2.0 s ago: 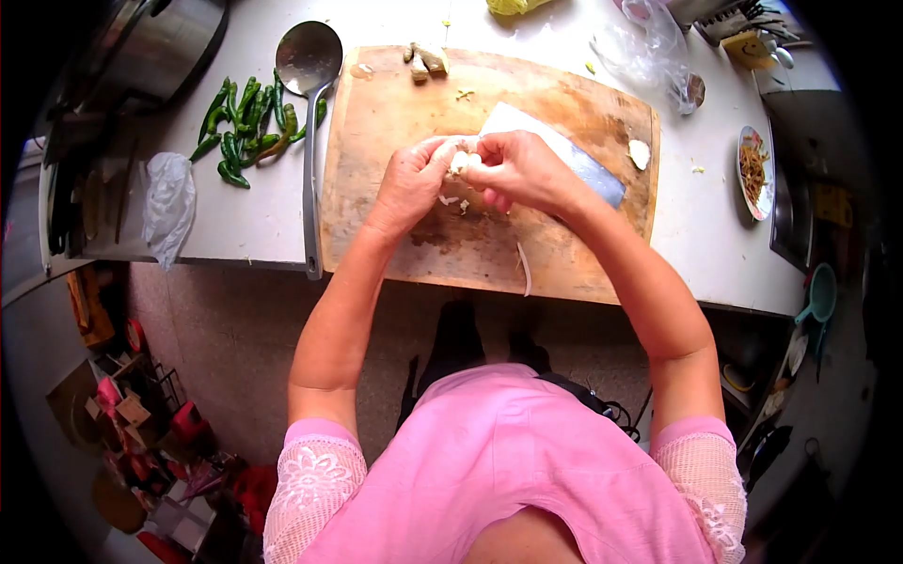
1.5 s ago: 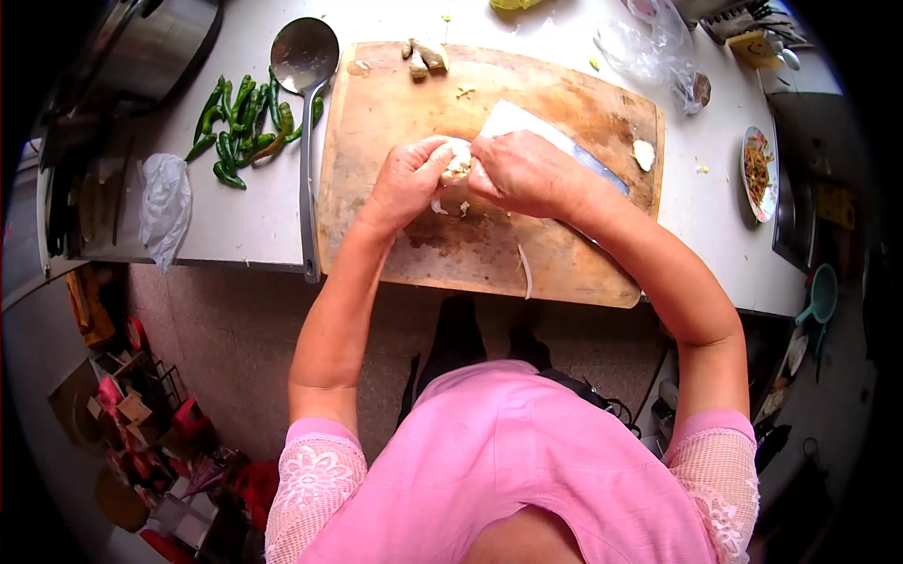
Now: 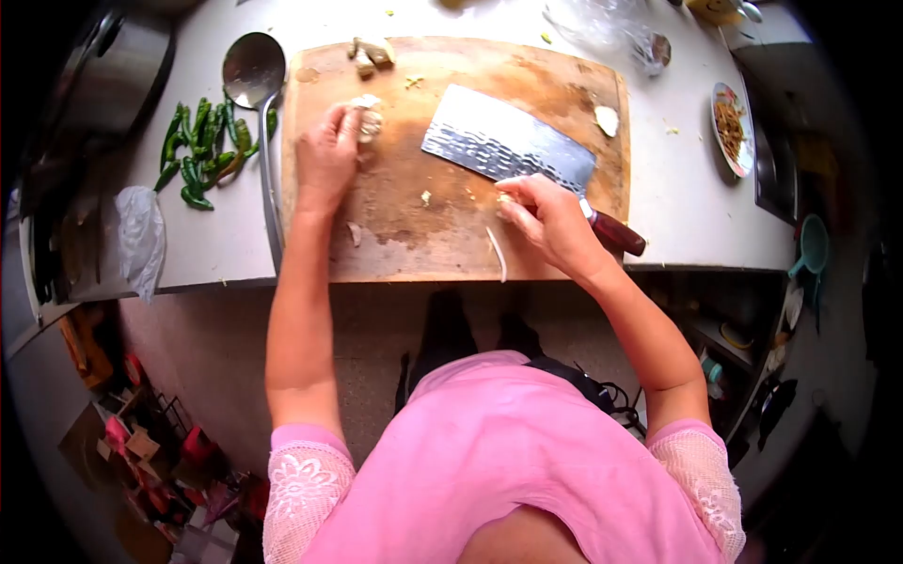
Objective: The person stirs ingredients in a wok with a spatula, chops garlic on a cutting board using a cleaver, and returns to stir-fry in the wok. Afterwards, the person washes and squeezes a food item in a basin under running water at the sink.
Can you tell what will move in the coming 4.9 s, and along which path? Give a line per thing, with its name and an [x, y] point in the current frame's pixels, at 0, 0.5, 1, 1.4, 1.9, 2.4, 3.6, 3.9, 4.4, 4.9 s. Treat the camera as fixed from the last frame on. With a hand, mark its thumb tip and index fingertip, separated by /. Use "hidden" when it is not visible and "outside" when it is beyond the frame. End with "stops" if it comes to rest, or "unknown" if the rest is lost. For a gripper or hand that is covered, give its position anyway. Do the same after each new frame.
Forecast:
cleaver with dark red handle: [533, 152] [548, 175] [571, 181] [666, 245] [666, 237] [600, 172] [591, 245] [589, 239] [594, 229] [599, 239]
garlic cloves: [504, 202] [562, 235] stops
left hand: [356, 111]/[361, 107] [325, 166]/[310, 149] [544, 252]/[544, 249] [477, 280]/[480, 278] [474, 267]/[467, 253] [557, 234]/[544, 213] [539, 228]/[541, 225] [518, 220]/[521, 217] [526, 213]/[527, 207] [510, 202]/[512, 190]
right hand: [506, 201]/[506, 191] [589, 231]/[600, 205] [619, 251]/[630, 237] [623, 345]/[635, 336] [634, 340]/[639, 339] [619, 245]/[626, 247] [635, 296]/[638, 300] [632, 298]/[633, 303] [635, 288]/[637, 297] [644, 295]/[643, 308]

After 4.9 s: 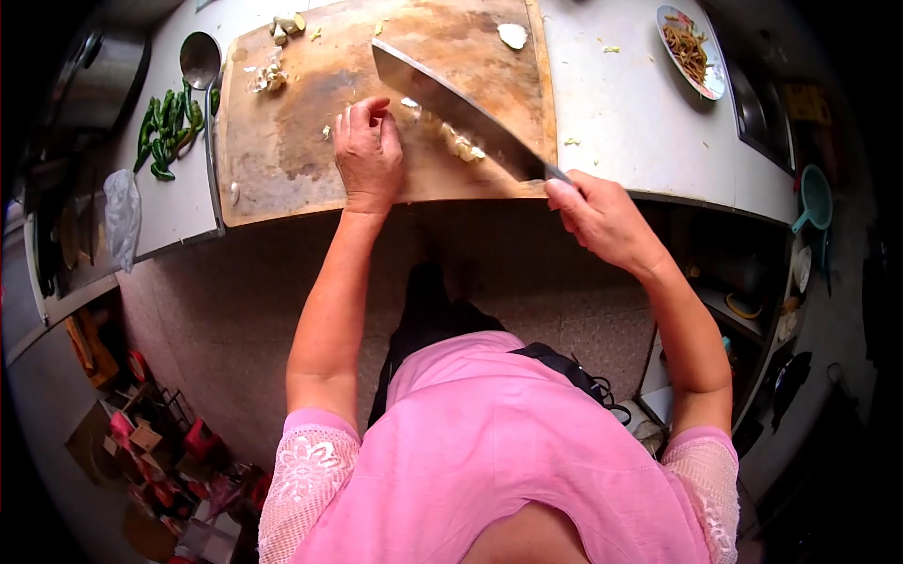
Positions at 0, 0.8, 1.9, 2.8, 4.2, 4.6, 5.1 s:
cleaver with dark red handle: [474, 121] [523, 122] [523, 131] [561, 200] [558, 192] [561, 199] [561, 205]
garlic cloves: [459, 141] [459, 141] [459, 141] [479, 128] [442, 113] stops
white garlic skins: [409, 104] [350, 108] [284, 109] hidden hidden hidden hidden
left hand: [392, 115]/[389, 102] [340, 109]/[341, 103] [279, 121]/[270, 108] [471, 131]/[462, 126] [442, 93]/[444, 84] [444, 83]/[444, 73] [421, 88]/[418, 81]
right hand: [554, 183]/[568, 210] [592, 175]/[580, 214] [592, 210]/[604, 227] [604, 272]/[584, 293] [592, 279]/[565, 298] stops

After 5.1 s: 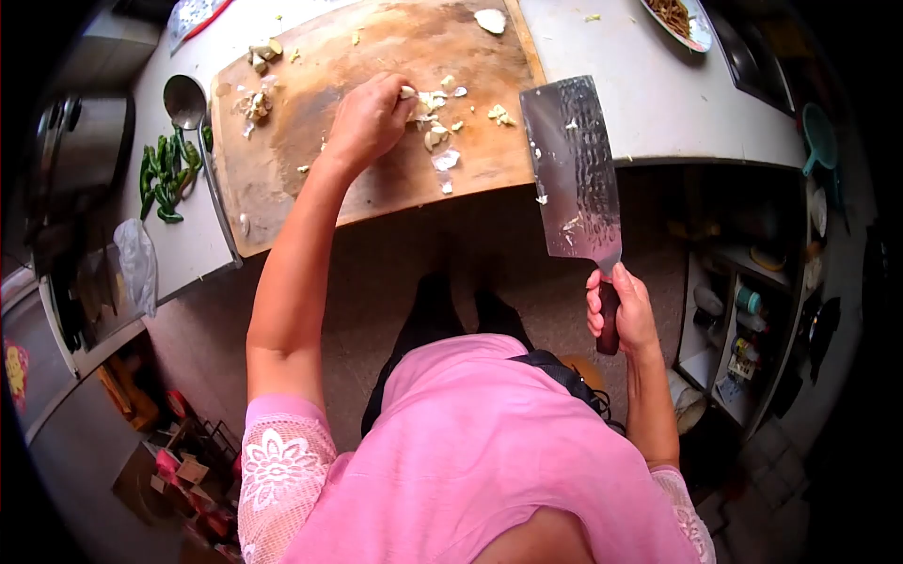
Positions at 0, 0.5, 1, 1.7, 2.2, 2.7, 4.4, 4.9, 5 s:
cleaver with dark red handle: [576, 186] [574, 182] [553, 160] [511, 181] [767, 345] [843, 400] hidden hidden hidden
garlic cloves: [436, 113] [436, 113] [436, 113] [475, 100] [791, 338] [851, 404] hidden hidden hidden
white garlic skins: [446, 161] [446, 161] [338, 156] hidden hidden hidden hidden hidden hidden
left hand: [412, 90]/[408, 84] [237, 185]/[215, 162] [331, 172]/[320, 151] [507, 112]/[454, 67] [666, 244]/[655, 222] [642, 238]/[634, 232] unknown
right hand: [619, 260]/[595, 281] [619, 250]/[594, 275] [602, 225]/[578, 255] [548, 231]/[529, 272] [751, 387]/[737, 399] [837, 395]/[834, 393] unknown

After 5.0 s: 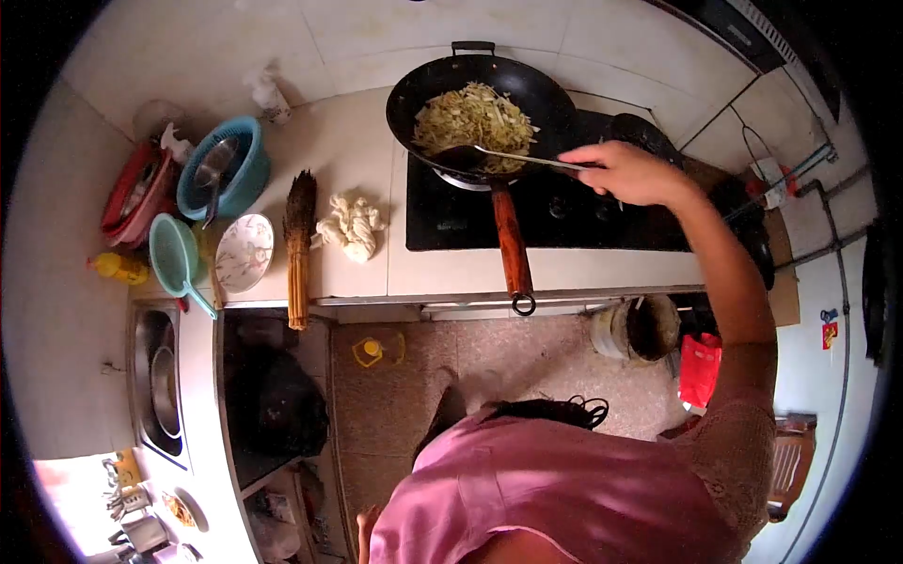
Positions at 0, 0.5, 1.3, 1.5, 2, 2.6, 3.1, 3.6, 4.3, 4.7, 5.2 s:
long metal spatula: [533, 159] [543, 134] [542, 136] [523, 119] [538, 91] [554, 106] [563, 126] [566, 125] [577, 145] [527, 126] [545, 147]
left hand: [377, 501]/[375, 500] [355, 446]/[357, 446] [400, 461]/[402, 462] [398, 451]/[400, 451] [401, 455]/[401, 454] [400, 452]/[401, 451] [406, 462]/[410, 462] [405, 462]/[408, 461] [418, 489]/[415, 487] [392, 490]/[387, 494] [215, 378]/[215, 375]
right hand: [585, 174]/[567, 158] [595, 154]/[582, 136] [561, 148]/[551, 138] [546, 133]/[539, 117] [578, 111]/[573, 102] [597, 124]/[590, 121] [609, 133]/[591, 117] [628, 128]/[615, 117] [647, 143]/[630, 131] [569, 147]/[562, 131] [521, 155]/[526, 111]

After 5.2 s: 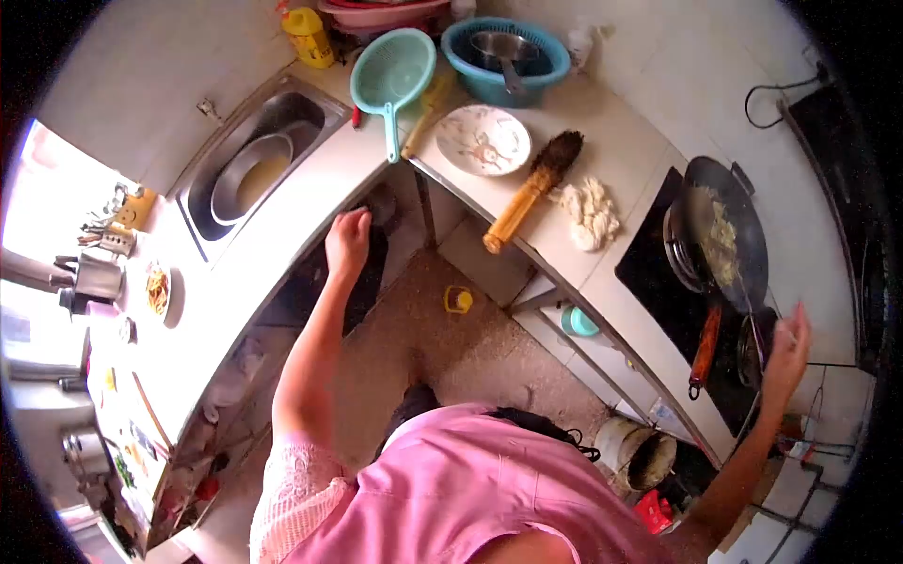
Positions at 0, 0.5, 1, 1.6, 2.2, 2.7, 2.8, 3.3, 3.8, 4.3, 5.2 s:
steel water dipper with long handle: [504, 49] [507, 53] [270, 61] [212, 150] [223, 142] [505, 51] [615, 79] [759, 162] [489, 49] [500, 53] [500, 53]
round steel basin: [253, 178] [253, 178] [253, 178] [253, 178] [253, 178] [253, 178] [253, 178] [253, 178] [253, 178] [246, 178] [238, 163]
left hand: [366, 216]/[364, 213] [520, 53]/[524, 61] [216, 164]/[228, 158] [191, 201]/[195, 200] [206, 198]/[209, 199] [406, 140]/[406, 140] [519, 146]/[519, 144] [652, 166]/[679, 147] [466, 61]/[474, 66] [226, 217]/[227, 210] [245, 245]/[246, 236]
right hand: [783, 322]/[799, 303] [551, 212]/[547, 192] [288, 52]/[287, 61] [204, 108]/[216, 105] [192, 110]/[201, 110] [493, 290]/[492, 287] [530, 337]/[525, 335] [542, 368]/[535, 365] [411, 229]/[408, 222] [291, 150]/[298, 141] [259, 121]/[263, 121]

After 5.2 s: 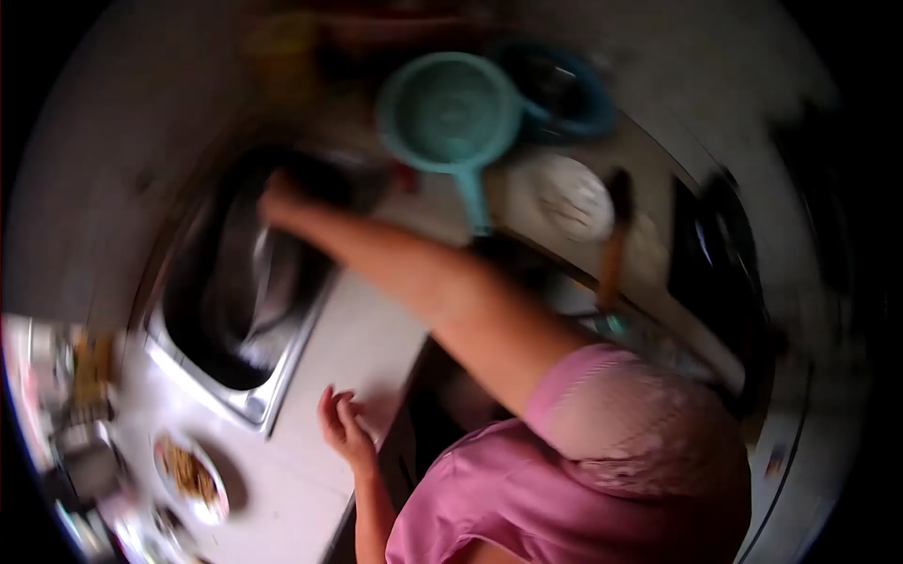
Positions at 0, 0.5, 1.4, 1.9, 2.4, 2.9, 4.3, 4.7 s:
round steel basin: [257, 275] [693, 384] stops
seasoning pouch with mushroom picture: hidden hidden [679, 343] [679, 343] [679, 341] [683, 372] [783, 400] [786, 378]
left hand: [343, 401]/[332, 387] [591, 418]/[581, 401] [715, 365]/[724, 359] [716, 358]/[720, 346] [718, 359]/[722, 346] [718, 363]/[722, 350] [781, 378]/[771, 385] [780, 357]/[768, 357]
right hand: [262, 198]/[265, 195] [618, 402]/[613, 407] [661, 395]/[657, 396] [674, 372]/[669, 374] [675, 349]/[676, 347] [677, 381]/[681, 378] [778, 401]/[777, 395] [787, 378]/[784, 374]

